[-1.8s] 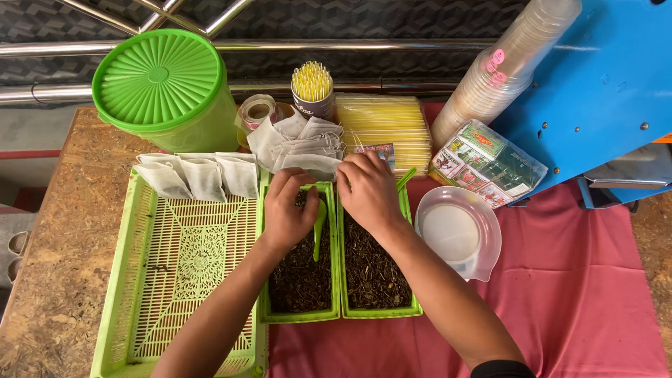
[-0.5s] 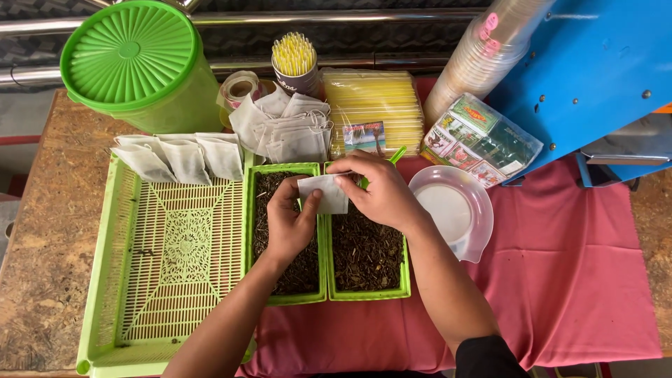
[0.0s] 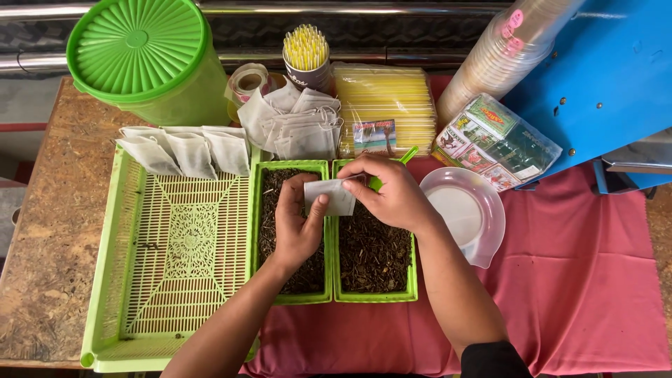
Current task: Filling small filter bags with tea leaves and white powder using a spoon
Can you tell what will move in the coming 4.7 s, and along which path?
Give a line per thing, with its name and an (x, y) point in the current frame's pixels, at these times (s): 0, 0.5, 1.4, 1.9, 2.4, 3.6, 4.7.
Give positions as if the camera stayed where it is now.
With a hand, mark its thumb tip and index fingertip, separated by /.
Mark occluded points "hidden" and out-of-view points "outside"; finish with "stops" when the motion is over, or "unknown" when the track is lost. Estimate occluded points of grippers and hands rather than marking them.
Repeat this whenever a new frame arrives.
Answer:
white filter bag: (330, 197) (327, 202) (324, 204) (326, 185) (325, 193) (316, 205) (314, 211)
left hand: (322, 195)/(313, 181) (318, 195)/(318, 193) (322, 197)/(322, 203) (320, 196)/(305, 168) (348, 212)/(303, 163) (333, 213)/(324, 187) (332, 216)/(323, 186)
right hand: (347, 182)/(338, 175) (339, 190)/(333, 188) (334, 209)/(335, 206) (343, 197)/(336, 195) (349, 218)/(331, 208) (342, 217)/(311, 207) (331, 230)/(311, 222)

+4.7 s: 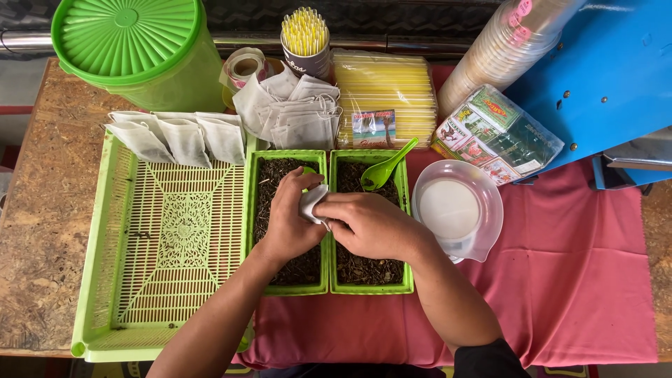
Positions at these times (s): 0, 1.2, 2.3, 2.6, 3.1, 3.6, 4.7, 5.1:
white filter bag: (312, 204) (322, 209) (318, 204) (316, 202) (318, 199) (325, 203) (334, 203) (334, 203)
green plastic spoon: (388, 166) (388, 166) (388, 166) (388, 166) (389, 167) (388, 167) (385, 165) (367, 163)
left hand: (329, 209)/(322, 178) (339, 223)/(330, 193) (329, 213)/(318, 193) (329, 212)/(317, 195) (330, 204)/(322, 187) (334, 213)/(331, 195) (335, 215)/(331, 186) (335, 215)/(331, 191)
right hand: (329, 223)/(309, 215) (335, 212)/(323, 213) (329, 215)/(311, 184) (322, 215)/(298, 178) (398, 160)/(396, 135) (396, 158)/(406, 133) (378, 161)/(382, 157) (363, 163)/(363, 156)

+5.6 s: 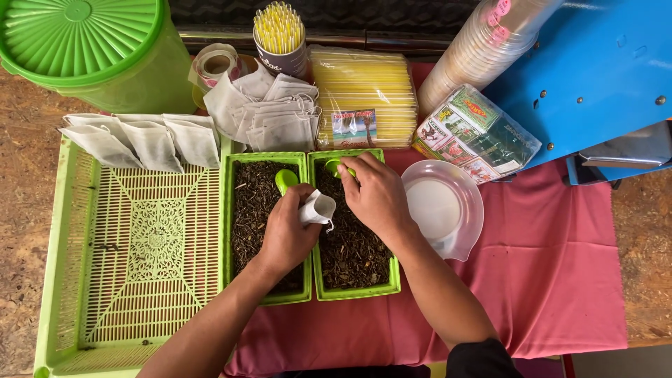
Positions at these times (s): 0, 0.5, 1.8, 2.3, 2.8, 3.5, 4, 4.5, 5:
white filter bag: (316, 209) (318, 208) (297, 205) (296, 206) (303, 208) stops
green plastic spoon: (343, 169) (353, 188) (361, 175) (359, 179) (365, 167) (353, 179) (355, 176) (348, 179) (359, 175)
left hand: (318, 220)/(312, 191) (319, 221)/(313, 192) (319, 206)/(305, 198) (317, 207)/(306, 200) (315, 211)/(310, 201) (310, 213)/(309, 202) stops
right hand: (340, 168)/(339, 162) (351, 178)/(349, 180) (368, 171)/(361, 166) (363, 171)/(356, 166) (368, 168)/(359, 154) (356, 185)/(346, 172) (359, 182)/(353, 176) (352, 185)/(344, 174) (364, 178)/(355, 166)

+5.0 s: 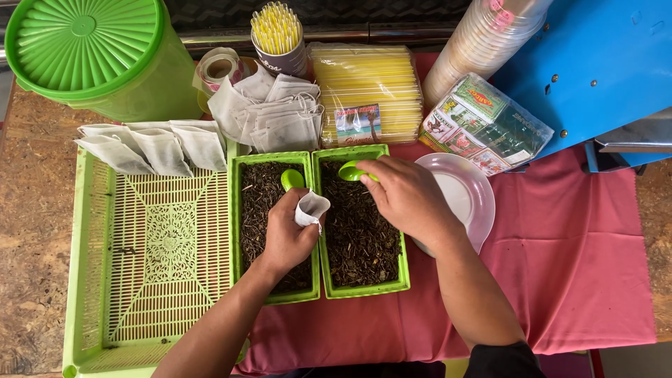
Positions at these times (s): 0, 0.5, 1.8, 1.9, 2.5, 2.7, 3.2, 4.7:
white filter bag: (310, 209) (311, 210) (301, 199) (302, 198) (303, 198) stops
green plastic spoon: (359, 172) (349, 185) (367, 171) (369, 168) (363, 175) (373, 172) (360, 175) (371, 175)
left hand: (314, 216)/(315, 202) (315, 217)/(316, 201) (321, 205)/(305, 194) stops
right hand: (365, 175)/(356, 164) (352, 183)/(345, 175) (373, 168)/(367, 163) (375, 166)/(369, 160) (367, 176)/(365, 174) (374, 169)/(376, 167) (360, 172)/(360, 176) (376, 165)/(371, 171)

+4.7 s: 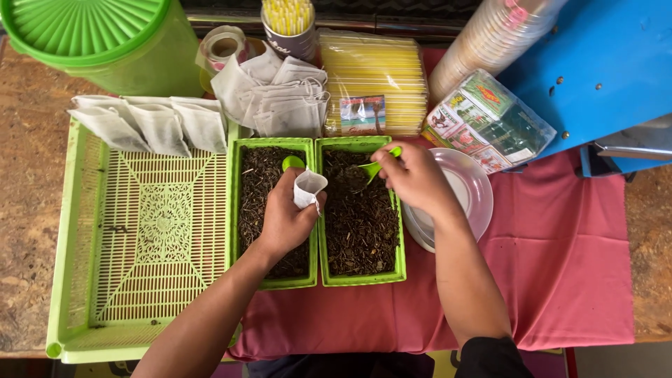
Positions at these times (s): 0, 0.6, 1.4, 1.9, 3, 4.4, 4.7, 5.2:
white filter bag: (309, 189) (310, 192) (310, 191) (309, 191) (322, 180) stops
green plastic spoon: (375, 166) (393, 157) (393, 156) (396, 156) (402, 149) (381, 160) (371, 171) (390, 161)
left hand: (324, 195)/(315, 183) (324, 197)/(315, 183) (324, 198)/(314, 185) (324, 196)/(317, 184) (335, 191)/(327, 175) stops
right hand: (381, 156)/(375, 162) (411, 138)/(401, 143) (411, 140)/(398, 144) (416, 136)/(404, 142) (422, 132)/(409, 136) (387, 154)/(381, 159) (377, 158)/(372, 165) (408, 141)/(396, 147)

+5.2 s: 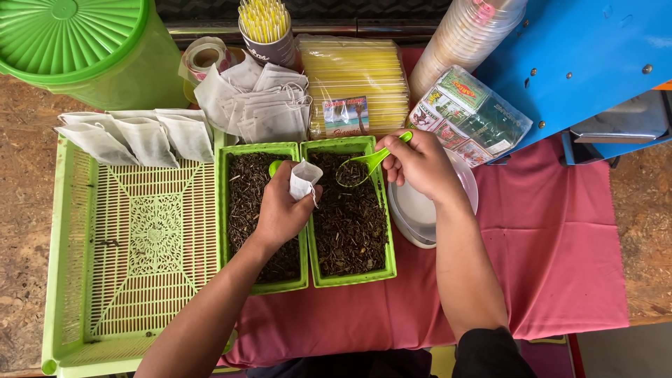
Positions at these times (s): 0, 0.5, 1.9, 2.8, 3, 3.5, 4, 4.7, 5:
white filter bag: (304, 180) (299, 180) (311, 186) (315, 195) stops
green plastic spoon: (373, 160) (379, 155) (374, 162) (349, 174) stops
left hand: (318, 191)/(309, 177) (324, 191)/(297, 170) (327, 201)/(305, 176) (337, 204)/(313, 181) (337, 203)/(313, 177) (329, 204)/(313, 179) (323, 205)/(311, 182) stops
right hand: (388, 140)/(378, 146) (397, 133)/(385, 140) (393, 138)/(381, 144) (360, 157)/(353, 167) stops

